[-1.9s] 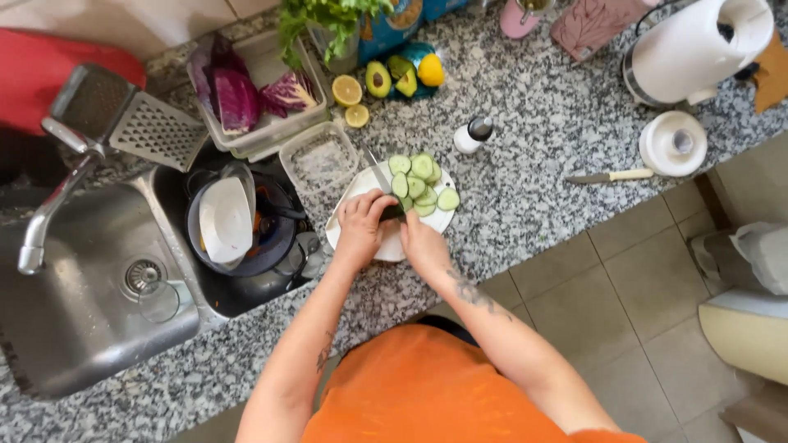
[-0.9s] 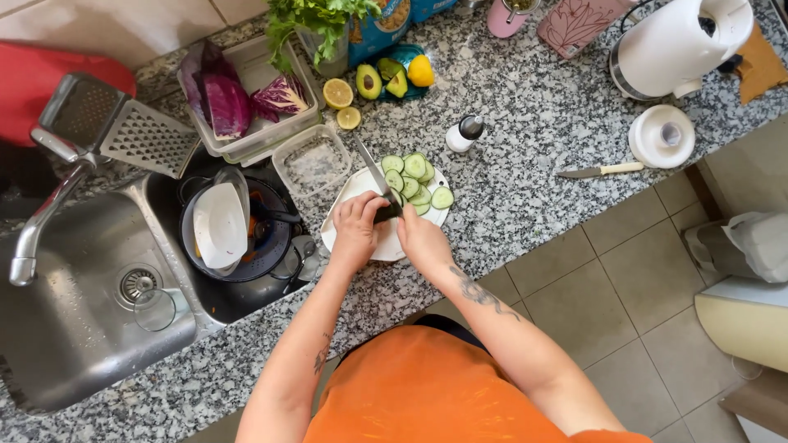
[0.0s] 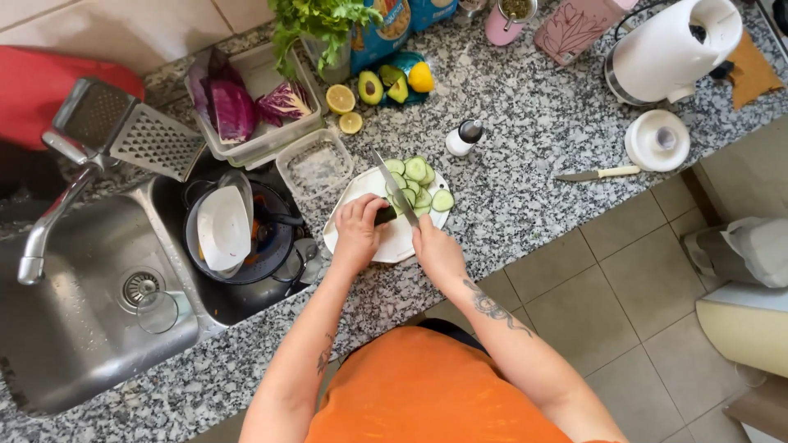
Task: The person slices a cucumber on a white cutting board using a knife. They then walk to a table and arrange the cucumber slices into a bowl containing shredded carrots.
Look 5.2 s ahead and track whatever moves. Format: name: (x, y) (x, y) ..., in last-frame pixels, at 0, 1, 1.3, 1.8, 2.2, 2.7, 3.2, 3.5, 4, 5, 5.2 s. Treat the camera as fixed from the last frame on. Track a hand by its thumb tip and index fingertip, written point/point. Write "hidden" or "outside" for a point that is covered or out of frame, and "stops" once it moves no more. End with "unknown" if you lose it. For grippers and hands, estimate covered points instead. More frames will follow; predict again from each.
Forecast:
large knife with black handle: (405, 207) (386, 197) (402, 208) (403, 204) (402, 204) (398, 201) (394, 204) (392, 206) (401, 208) stops
right hand: (413, 229)/(419, 235) (394, 227)/(400, 229) (411, 231)/(417, 236) (420, 231)/(424, 236) (418, 234)/(424, 238) (409, 227)/(415, 230) (408, 230)/(414, 234) (408, 229)/(413, 235) (417, 238)/(422, 242) stops

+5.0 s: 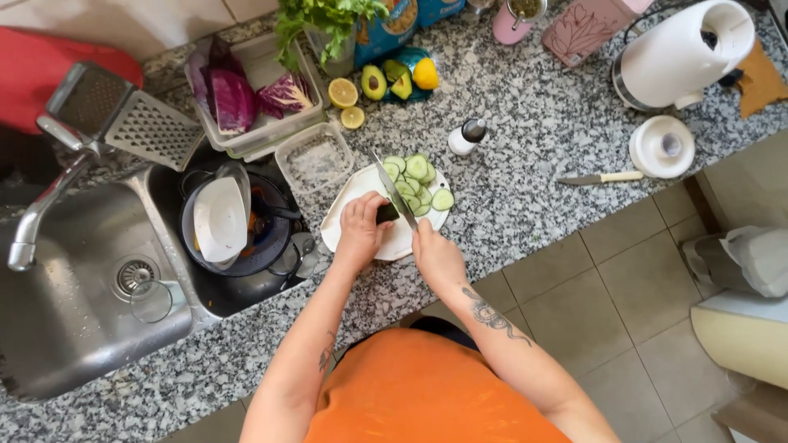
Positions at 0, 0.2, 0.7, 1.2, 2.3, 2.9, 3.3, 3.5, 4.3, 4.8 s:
large knife with black handle: (403, 207) (401, 208) (395, 201) (391, 205) (389, 197) (387, 205) (393, 212) (392, 209) (387, 205) (396, 218)
right hand: (414, 236)/(420, 240) (411, 239)/(419, 241) (406, 232)/(411, 235) (401, 234)/(406, 237) (397, 230)/(405, 231) (399, 237)/(405, 241) (402, 239)/(410, 242) (402, 240)/(411, 243) (397, 234)/(403, 235) (405, 239)/(411, 237)

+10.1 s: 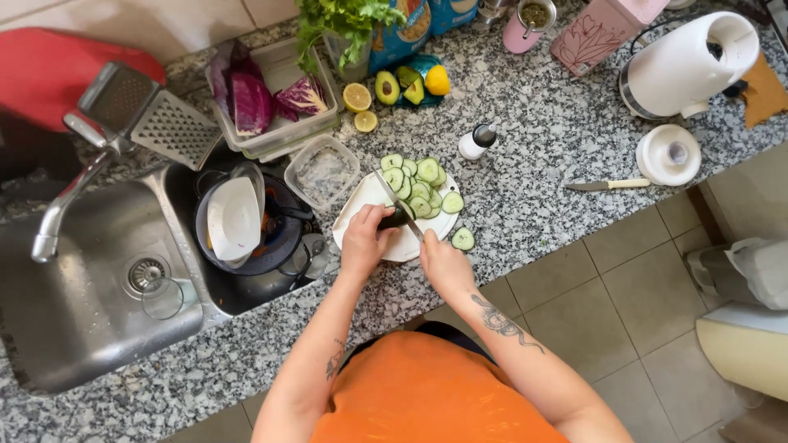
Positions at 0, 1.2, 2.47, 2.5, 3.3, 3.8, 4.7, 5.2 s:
large knife with black handle: (408, 219) (404, 214) (426, 212) (431, 214) (518, 211) (527, 206) stops
dark green cucumber piece: (392, 219) (391, 220) (372, 226) (371, 226) (367, 211) stops
left hand: (397, 232)/(390, 215) (397, 232)/(391, 212) (380, 233)/(372, 210) (380, 233)/(373, 211) (469, 241)/(470, 223) (430, 222)/(428, 186) (426, 185)/(416, 173) (391, 206)/(381, 203)
right hand: (420, 246)/(426, 247) (417, 242)/(423, 245) (447, 245)/(449, 225) (450, 244)/(452, 222) (526, 234)/(532, 204) (469, 207)/(472, 188) (459, 197)/(461, 190) (421, 211)/(421, 205)

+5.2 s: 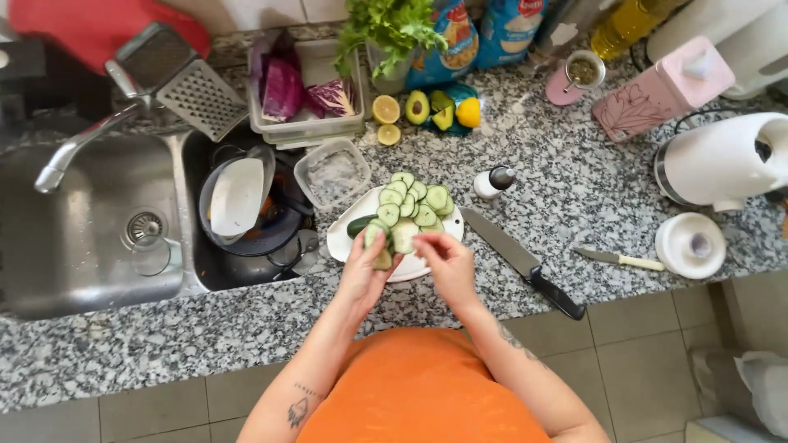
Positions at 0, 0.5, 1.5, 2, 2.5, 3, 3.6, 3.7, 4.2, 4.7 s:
bunch of cucumber slices: (404, 213) (359, 248) (362, 225) (359, 225) (359, 228) (378, 241) outside outside outside outside
left hand: (383, 228)/(376, 221) (353, 235)/(352, 229) (340, 206)/(356, 200) (338, 207)/(345, 205) (332, 207)/(344, 204) (356, 221)/(363, 215) outside outside outside outside
right hand: (411, 240)/(413, 234) (387, 217)/(388, 190) (355, 222)/(358, 200) (415, 229)/(419, 187) (414, 205)/(425, 180) (400, 235)/(403, 229) outside outside outside outside

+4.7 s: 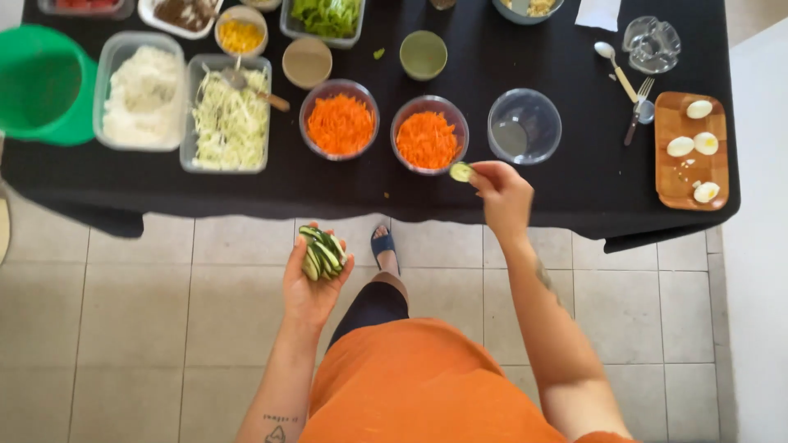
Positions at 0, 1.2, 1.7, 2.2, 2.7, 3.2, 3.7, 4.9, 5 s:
bunch of cucumber slices: (321, 253) (400, 133) (372, 143) (344, 139) (383, 128) (370, 145) (371, 158) (386, 136) (388, 135)
round cucumber slice: (461, 172) hidden (418, 152) (418, 152) (418, 152) (418, 152) (418, 152) hidden hidden
round cucumber slice: hidden (406, 146) (425, 94) (394, 123) (398, 125) (401, 128) (401, 128) hidden hidden
round cucumber slice: hidden hidden hidden hidden (387, 127) (413, 100) (408, 126) (408, 87) (408, 87)
left hand: (298, 238)/(313, 227) (388, 133)/(379, 140) (352, 135)/(353, 141) (328, 129)/(325, 135) (363, 126)/(363, 129) (348, 138)/(351, 141) (350, 154)/(350, 152) (365, 137)/(367, 139) (367, 136)/(368, 137)
right hand: (466, 179)/(471, 169) (418, 141)/(417, 124) (432, 94)/(435, 79) (401, 114)/(403, 103) (392, 125)/(389, 109) (416, 103)/(414, 91) (409, 128)/(405, 122) (398, 135)/(389, 114) (400, 132)/(391, 114)

